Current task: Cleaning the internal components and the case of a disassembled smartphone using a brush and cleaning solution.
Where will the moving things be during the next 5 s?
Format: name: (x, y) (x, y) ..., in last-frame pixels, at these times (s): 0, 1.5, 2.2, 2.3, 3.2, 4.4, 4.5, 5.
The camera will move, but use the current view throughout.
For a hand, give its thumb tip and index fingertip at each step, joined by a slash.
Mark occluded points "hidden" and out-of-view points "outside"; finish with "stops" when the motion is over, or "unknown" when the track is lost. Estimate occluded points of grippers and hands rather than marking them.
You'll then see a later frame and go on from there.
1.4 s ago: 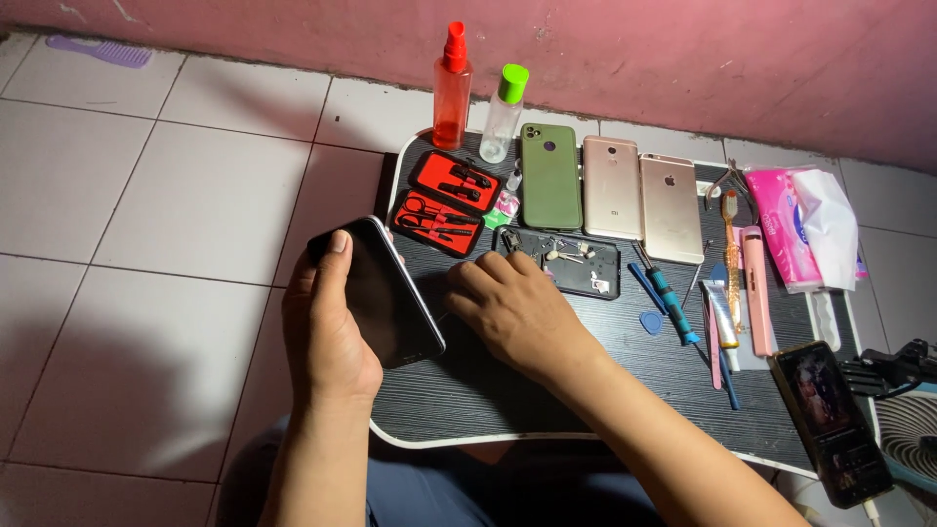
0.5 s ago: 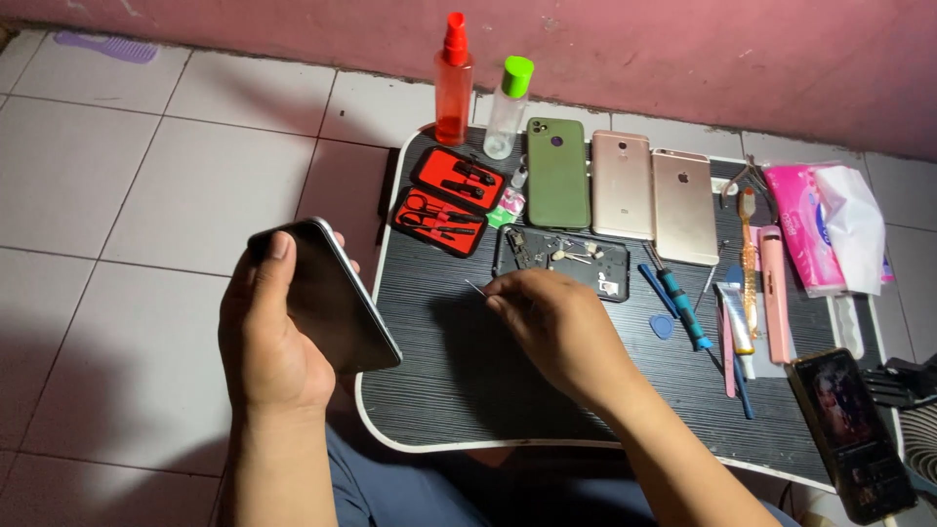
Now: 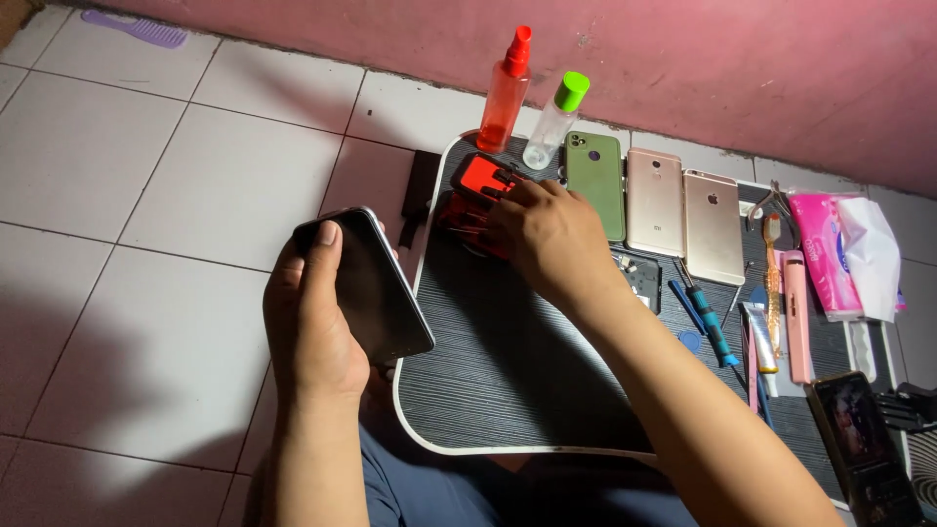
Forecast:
black-screened silver smartphone: (370, 287) (538, 343) (559, 350) (554, 349) (487, 323) (556, 344) (574, 345) (641, 402)
thin black-handled metal pick: hidden (613, 314) (740, 281) (653, 320) hidden (667, 280) (680, 278) (737, 410)
left hand: (342, 215)/(350, 223) (545, 316)/(544, 304) (561, 337)/(548, 304) (555, 335)/(543, 303) (460, 284)/(456, 263) (563, 329)/(554, 297) (582, 345)/(578, 310) (661, 407)/(651, 380)
right hand: (493, 230)/(498, 223) (612, 333)/(600, 336) (762, 276)/(743, 277) (735, 276)/(719, 283) (632, 346)/(625, 338) (658, 286)/(660, 282) (663, 279)/(663, 281) (675, 398)/(660, 392)

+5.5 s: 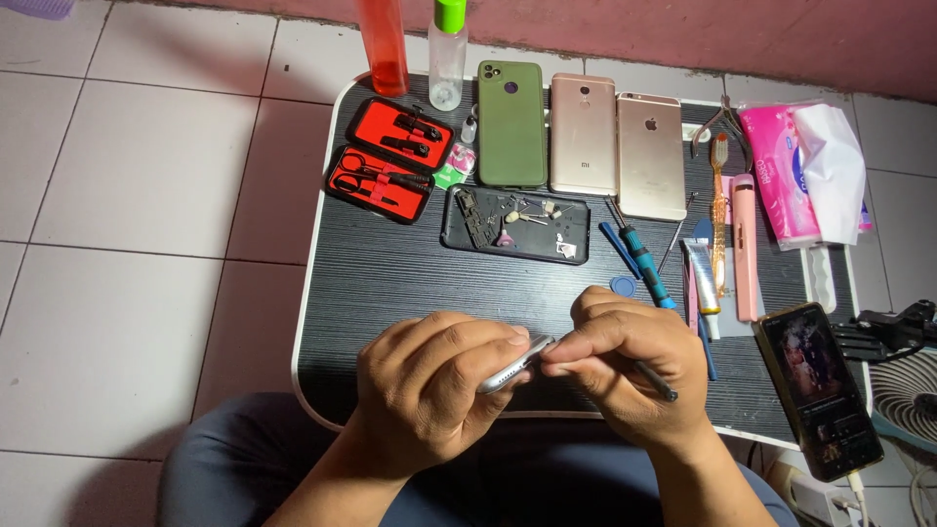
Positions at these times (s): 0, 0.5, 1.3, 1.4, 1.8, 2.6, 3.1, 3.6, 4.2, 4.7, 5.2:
black-screened silver smartphone: (514, 366) (519, 370) (521, 361) (521, 361) (522, 353) (541, 335) (591, 325) (597, 319) (596, 326) (593, 322) (567, 317)
thin black-handled metal pick: (632, 369) (628, 376) (628, 383) (629, 384) (617, 400) (655, 379) (735, 356) (699, 357) (693, 370) (671, 380) (652, 383)
left hand: (519, 378)/(520, 344) (523, 362)/(524, 344) (519, 353)/(525, 334) (519, 354)/(526, 334) (510, 338)/(524, 328) (558, 338)/(548, 313) (606, 334)/(593, 311) (605, 333)/(601, 300) (603, 331)/(601, 302) (589, 320)/(592, 298) (588, 329)/(580, 304)
right hand: (559, 367)/(549, 358) (545, 375)/(540, 363) (543, 366)/(536, 357) (543, 364)/(538, 359) (548, 360)/(534, 352) (588, 340)/(582, 338) (675, 315)/(660, 304) (629, 330)/(612, 327) (617, 331)/(605, 328) (613, 329)/(601, 320) (603, 340)/(589, 308)

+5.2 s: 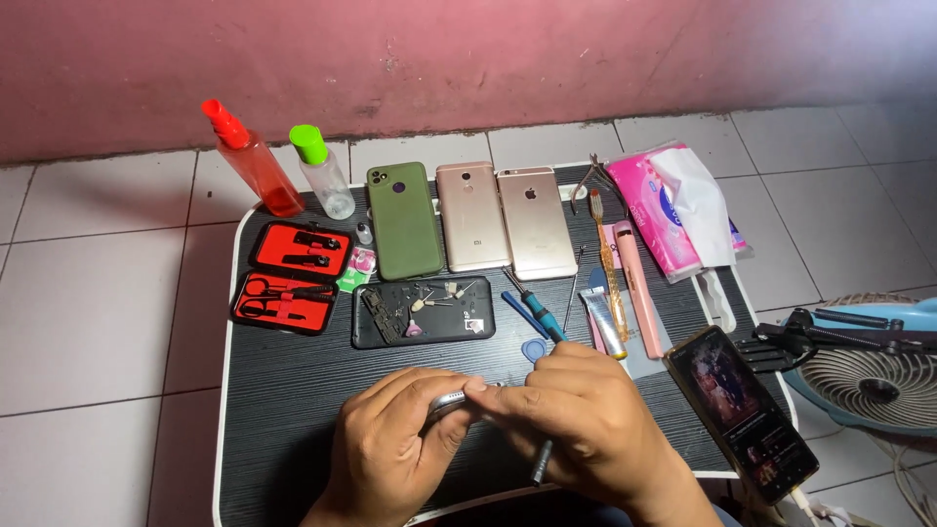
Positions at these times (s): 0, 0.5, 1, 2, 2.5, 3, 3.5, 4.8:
black-screened silver smartphone: (457, 401) (462, 394) (438, 394) (474, 408) (462, 395) (536, 384) (544, 357) (538, 366)
thin black-handled metal pick: (545, 451) (551, 431) (560, 423) (485, 466) (562, 403) (656, 325) (627, 313) (610, 323)
left hand: (473, 412)/(472, 384) (480, 397)/(471, 373) (453, 384)/(445, 359) (486, 397)/(477, 364) (475, 382)/(468, 347) (558, 393)/(545, 349) (574, 368)/(559, 340) (564, 373)/(551, 349)
right hand: (497, 415)/(474, 389) (497, 422)/(478, 375) (529, 416)/(577, 424) (463, 508)/(506, 453) (584, 417)/(561, 418) (642, 334)/(665, 281) (607, 333)/(661, 284) (594, 351)/(640, 299)

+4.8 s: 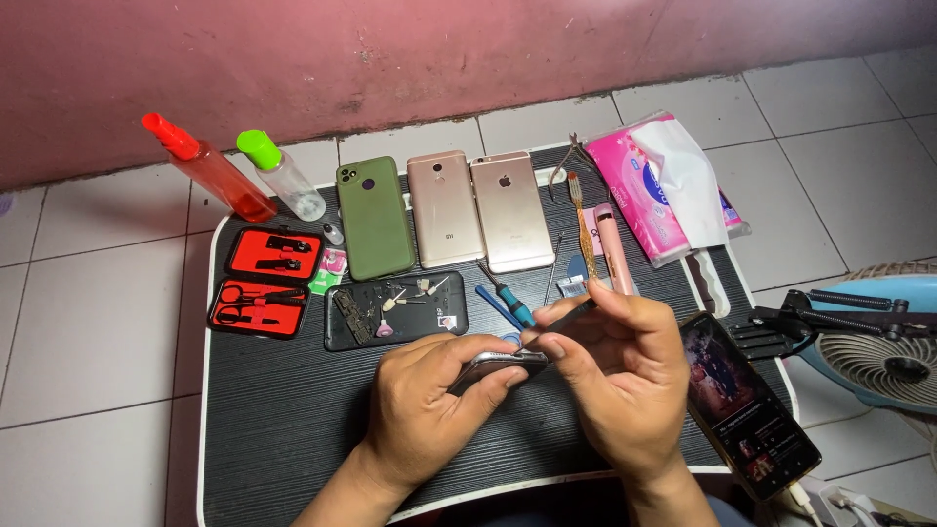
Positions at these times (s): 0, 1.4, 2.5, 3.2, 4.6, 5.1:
black-screened silver smartphone: (495, 367) (482, 372) (482, 370) (482, 374) (276, 364) (318, 384)
thin black-handled metal pick: (564, 321) (541, 339) (539, 334) (541, 334) (472, 292) (461, 262)
left hand: (522, 374)/(507, 349) (512, 382)/(500, 356) (511, 380)/(499, 354) (509, 378)/(500, 356) (246, 287)/(237, 283) (355, 343)/(324, 307)
right hand: (550, 350)/(593, 295) (533, 342)/(585, 339) (530, 341)/(589, 334) (535, 342)/(564, 340) (469, 289)/(471, 282) (446, 253)/(449, 243)

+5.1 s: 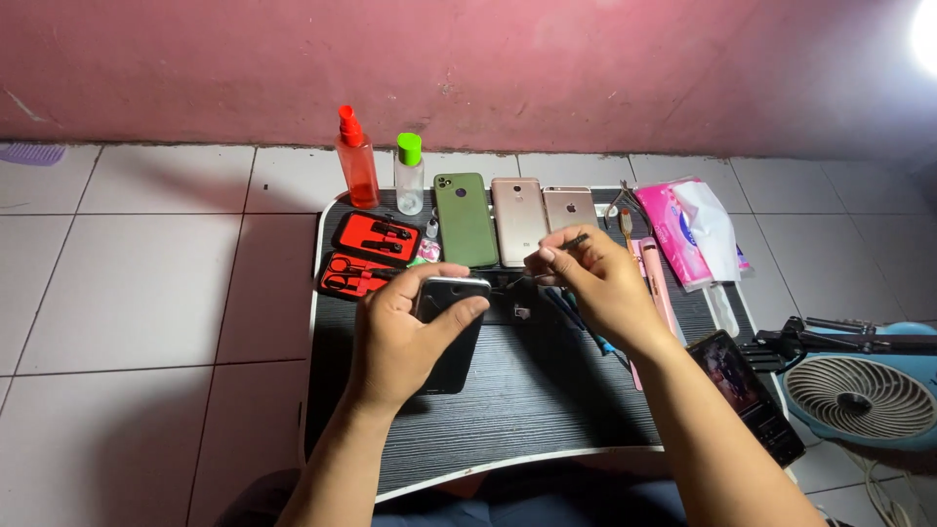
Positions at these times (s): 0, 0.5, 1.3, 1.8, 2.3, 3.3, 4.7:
black-screened silver smartphone: (449, 334) (479, 314) (484, 325) (494, 343) (495, 338) (497, 341) (486, 340)
thin black-handled metal pick: (550, 259) (547, 264) (541, 296) (551, 314) (562, 312) (546, 319) (540, 320)
left hand: (485, 304)/(461, 273) (510, 319)/(498, 291) (520, 333)/(509, 314) (532, 354)/(520, 344) (534, 357)/(520, 334) (533, 357)/(519, 338) (526, 356)/(516, 336)
right hand: (541, 250)/(539, 243) (524, 273)/(525, 256) (547, 296)/(534, 284) (561, 300)/(582, 304) (590, 296)/(586, 311) (554, 318)/(567, 310) (548, 315)/(564, 308)

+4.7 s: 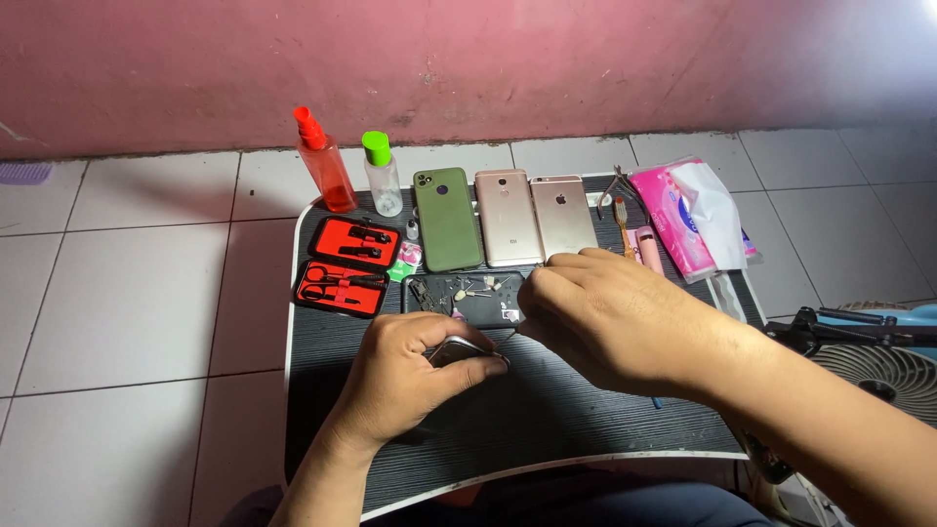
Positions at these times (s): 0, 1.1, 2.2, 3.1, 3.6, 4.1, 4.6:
black-screened silver smartphone: (463, 353) (459, 355) (189, 326) (403, 325) (435, 334) (449, 343) (443, 338)
thin black-handled metal pick: (520, 329) (517, 339) (385, 285) hidden hidden hidden hidden
orange toothbrush: (625, 237) (625, 237) (625, 237) (651, 238) (477, 357) (501, 349) (489, 364)
left hand: (506, 368)/(494, 347) (501, 371)/(487, 351) (74, 267)/(113, 254) (431, 336)/(437, 289) (462, 326)/(464, 302) (465, 343)/(478, 314) (464, 331)/(470, 311)
right hand: (528, 323)/(546, 315) (507, 333)/(566, 330) (391, 310)/(402, 282) (655, 251)/(679, 277) (528, 401)/(503, 359) (531, 394)/(514, 354) (518, 410)/(499, 365)

